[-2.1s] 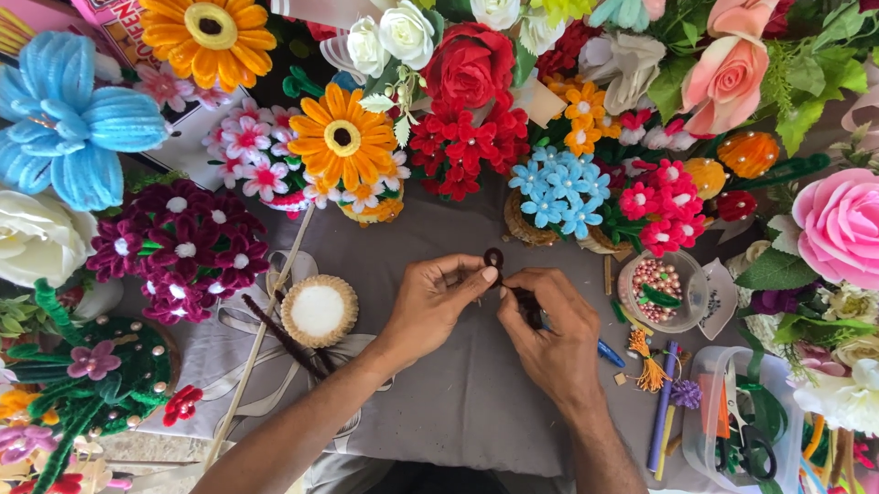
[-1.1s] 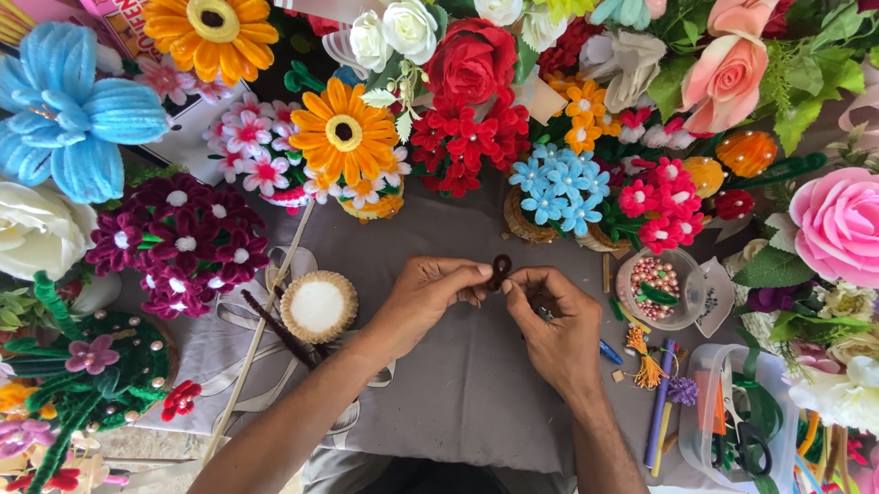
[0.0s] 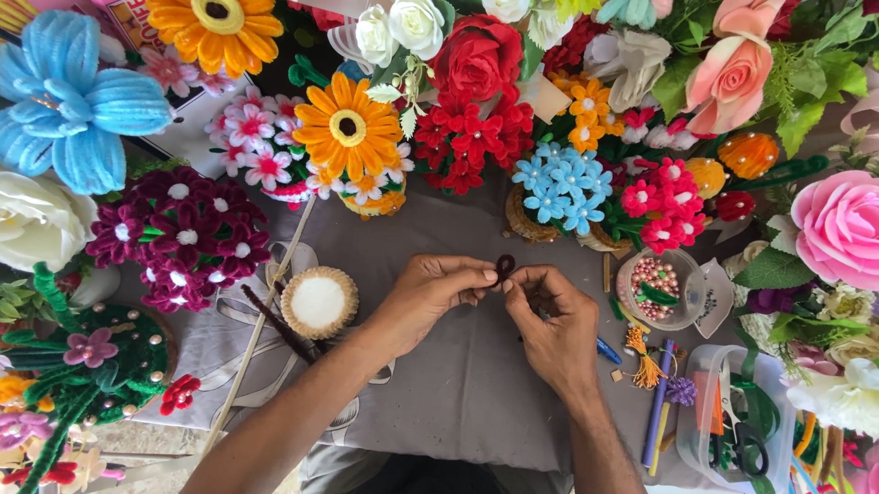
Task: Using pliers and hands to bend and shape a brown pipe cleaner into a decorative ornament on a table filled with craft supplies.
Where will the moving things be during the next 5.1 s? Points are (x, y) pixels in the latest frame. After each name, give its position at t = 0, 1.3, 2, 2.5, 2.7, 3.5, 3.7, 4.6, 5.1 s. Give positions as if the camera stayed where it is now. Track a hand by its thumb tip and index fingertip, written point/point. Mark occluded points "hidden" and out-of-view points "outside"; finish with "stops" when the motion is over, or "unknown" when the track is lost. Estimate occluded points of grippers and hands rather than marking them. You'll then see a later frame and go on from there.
brown looped pipe cleaner: (504, 270) (488, 299) (496, 292) (491, 303) (493, 305) (497, 296) (496, 294) (480, 306) (481, 306)
left hand: (493, 279)/(500, 271) (491, 290)/(499, 282) (493, 296)/(501, 292) (497, 301)/(506, 296) (500, 291)/(511, 292) (502, 299)/(504, 293) (497, 297)/(499, 294) (495, 313)/(495, 311) (494, 306)/(491, 301)
right hand: (512, 282)/(508, 286) (511, 284)/(508, 278) (532, 270)/(515, 264) (506, 290)/(504, 288) (511, 288)/(510, 287) (520, 284)/(512, 271) (519, 297)/(517, 270) (503, 301)/(496, 293) (497, 298)/(492, 295)

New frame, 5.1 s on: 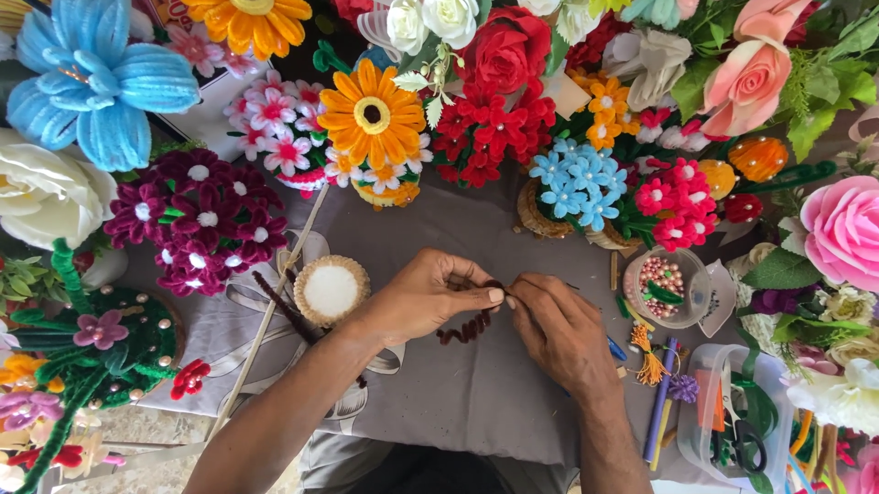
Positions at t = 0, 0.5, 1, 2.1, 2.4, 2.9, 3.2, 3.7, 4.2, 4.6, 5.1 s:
brown looped pipe cleaner: (494, 299) (502, 293) (510, 292) stops
left hand: (507, 300)/(504, 295) (495, 292)/(497, 293) (511, 294)/(510, 296) (502, 274)/(509, 287) (513, 282)/(516, 283) (511, 280)/(517, 283) (509, 282)/(515, 288) (513, 275)/(516, 282) (514, 286)/(518, 284) stops
right hand: (511, 292)/(507, 289) (513, 292)/(510, 297) (532, 281)/(514, 296) (531, 281)/(522, 287) (530, 284)/(525, 290) (528, 288)/(521, 287) (526, 290)/(521, 290) (533, 285)/(529, 285) (529, 293)/(524, 294) (527, 300)/(529, 265) (519, 301)/(521, 269)

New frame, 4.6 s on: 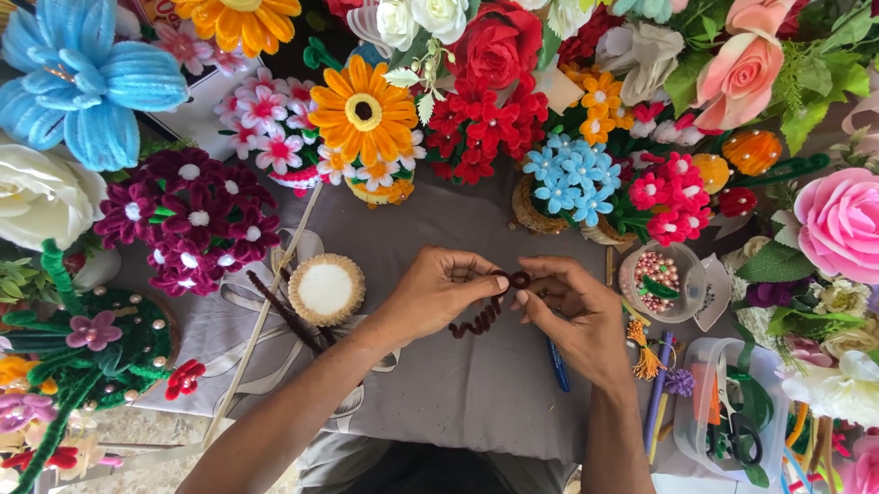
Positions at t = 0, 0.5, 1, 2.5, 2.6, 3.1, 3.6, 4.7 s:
brown looped pipe cleaner: (510, 285) (508, 286) (497, 287) (516, 281) (518, 284) (512, 282) (507, 287) (501, 261)
blue-handled pliers: (558, 364) (558, 364) (558, 364) (558, 364) (558, 364) (558, 364) (558, 364) (563, 344)
left hand: (506, 280)/(509, 279) (510, 285)/(511, 282) (501, 290)/(503, 288) (510, 292)/(512, 273) (514, 295)/(511, 275) (506, 285)/(510, 282) (501, 289)/(505, 291) (498, 260)/(501, 260)
right hand: (523, 294)/(524, 260) (515, 295)/(516, 263) (511, 288)/(512, 272) (515, 289)/(511, 284) (517, 289)/(514, 285) (518, 293)/(516, 302) (520, 292)/(515, 299) (550, 374)/(557, 336)

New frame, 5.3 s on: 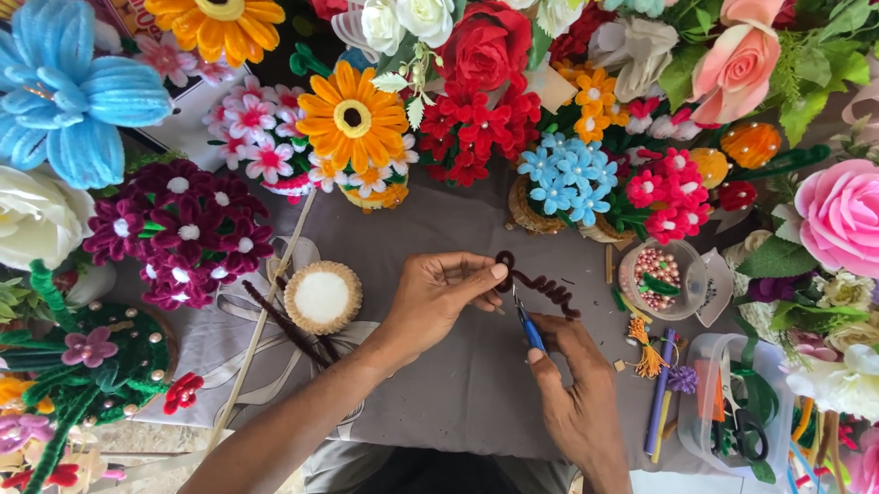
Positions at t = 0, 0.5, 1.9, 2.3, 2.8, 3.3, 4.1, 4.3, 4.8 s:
brown looped pipe cleaner: (505, 272) (507, 271) (510, 281) (514, 284) (524, 292) (543, 301) (529, 289) (520, 280) (529, 295)
blue-handled pliers: (530, 327) (529, 318) (538, 324) (541, 331) (554, 340) (579, 350) (549, 337) (541, 327) (564, 337)
left hand: (501, 274)/(508, 270) (503, 274)/(507, 272) (507, 282)/(514, 284) (512, 287)/(516, 287) (521, 298)/(526, 299) (542, 303)/(543, 306) (531, 292)/(529, 297) (521, 284)/(517, 291) (525, 300)/(530, 302)
right hand: (536, 347)/(524, 325) (535, 333)/(523, 311) (526, 325)/(540, 314) (526, 330)/(537, 318) (534, 337)/(546, 317) (550, 344)/(561, 341) (520, 342)/(553, 310) (504, 337)/(543, 297) (548, 279)/(560, 267)

